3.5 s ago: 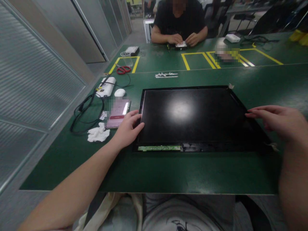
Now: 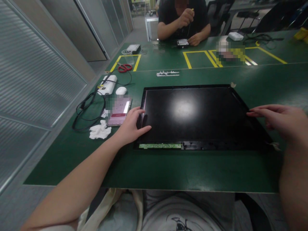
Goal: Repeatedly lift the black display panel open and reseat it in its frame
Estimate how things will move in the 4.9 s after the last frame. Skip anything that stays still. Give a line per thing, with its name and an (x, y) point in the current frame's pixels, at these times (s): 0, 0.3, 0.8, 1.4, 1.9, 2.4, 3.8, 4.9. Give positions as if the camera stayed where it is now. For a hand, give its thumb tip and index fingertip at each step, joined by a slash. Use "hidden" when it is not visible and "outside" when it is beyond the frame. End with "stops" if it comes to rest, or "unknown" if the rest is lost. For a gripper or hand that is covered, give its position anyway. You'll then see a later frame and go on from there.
left hand: (150, 127)/(146, 113) (150, 127)/(146, 113) (149, 126)/(147, 112) (148, 126)/(147, 111) (148, 126)/(147, 112) (148, 126)/(147, 112) (142, 121)/(144, 112) (141, 119)/(144, 112)
right hand: (253, 112)/(252, 113) (254, 111)/(253, 112) (254, 112)/(253, 112) (253, 111)/(252, 112) (254, 111)/(254, 112) (254, 111)/(253, 112) (248, 113)/(245, 113) (245, 113)/(242, 113)

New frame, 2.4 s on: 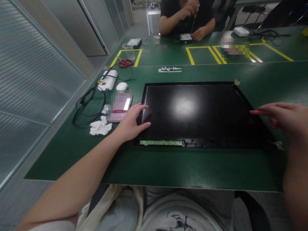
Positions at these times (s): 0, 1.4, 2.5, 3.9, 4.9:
left hand: (149, 123)/(149, 108) (143, 117)/(146, 109) (142, 115)/(145, 108) (148, 114)/(138, 107) (150, 112)/(150, 107)
right hand: (258, 109)/(258, 110) (252, 111)/(248, 112) (249, 111)/(245, 111) stops

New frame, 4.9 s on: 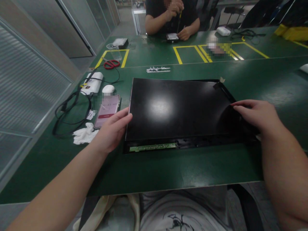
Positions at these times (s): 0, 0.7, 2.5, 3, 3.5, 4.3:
black display panel: (184, 108) (183, 108) (195, 93) (197, 93) (253, 68) (269, 77)
left hand: (138, 115)/(139, 109) (142, 125)/(140, 112) (124, 111)/(128, 95) (119, 102)/(133, 97) (128, 113)/(128, 102) (136, 115)/(140, 116)

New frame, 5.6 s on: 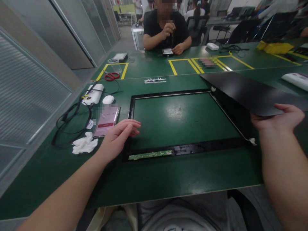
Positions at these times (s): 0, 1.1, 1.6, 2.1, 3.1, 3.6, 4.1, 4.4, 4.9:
black display panel: (248, 90) (247, 78) (227, 83) (200, 90) (189, 92) (184, 81) (185, 91) (185, 92) (186, 96)
left hand: (134, 124)/(141, 128) (138, 127)/(140, 124) (123, 120)/(123, 110) (125, 124)/(122, 108) (133, 129)/(122, 115) (132, 132)/(116, 120) (135, 133)/(121, 124) (136, 133)/(121, 125) (137, 133)/(124, 123)
right hand: (275, 105)/(279, 103) (279, 101)/(294, 97) unknown

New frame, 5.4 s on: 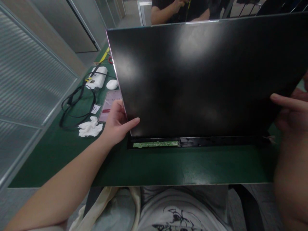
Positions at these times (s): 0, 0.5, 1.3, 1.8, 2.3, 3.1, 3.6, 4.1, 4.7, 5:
right hand: (263, 89)/(293, 69) (260, 96)/(291, 68) (256, 94)/(284, 71) (257, 94)/(285, 71) (257, 96)/(284, 69) (266, 99)/(292, 70) (258, 102)/(286, 72) (257, 100)/(283, 72) (253, 104)/(282, 74) (251, 105)/(280, 74)

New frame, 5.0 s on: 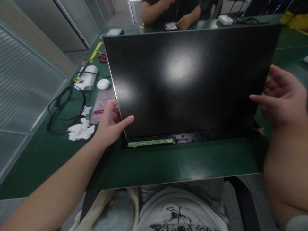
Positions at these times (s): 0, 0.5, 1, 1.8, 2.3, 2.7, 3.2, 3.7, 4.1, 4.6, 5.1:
black display panel: (188, 83) (189, 85) (188, 87) (189, 87) (189, 88) (187, 93) (188, 97) (187, 100) (186, 105) stops
right hand: (242, 100)/(268, 69) (240, 100)/(265, 68) (240, 102)/(263, 70) (242, 96)/(261, 69) (241, 97)/(260, 70) (234, 96)/(251, 73) (231, 98)/(245, 78) (229, 102)/(239, 80) (224, 105)/(233, 84) (222, 105)/(230, 87) (226, 102)/(230, 85)

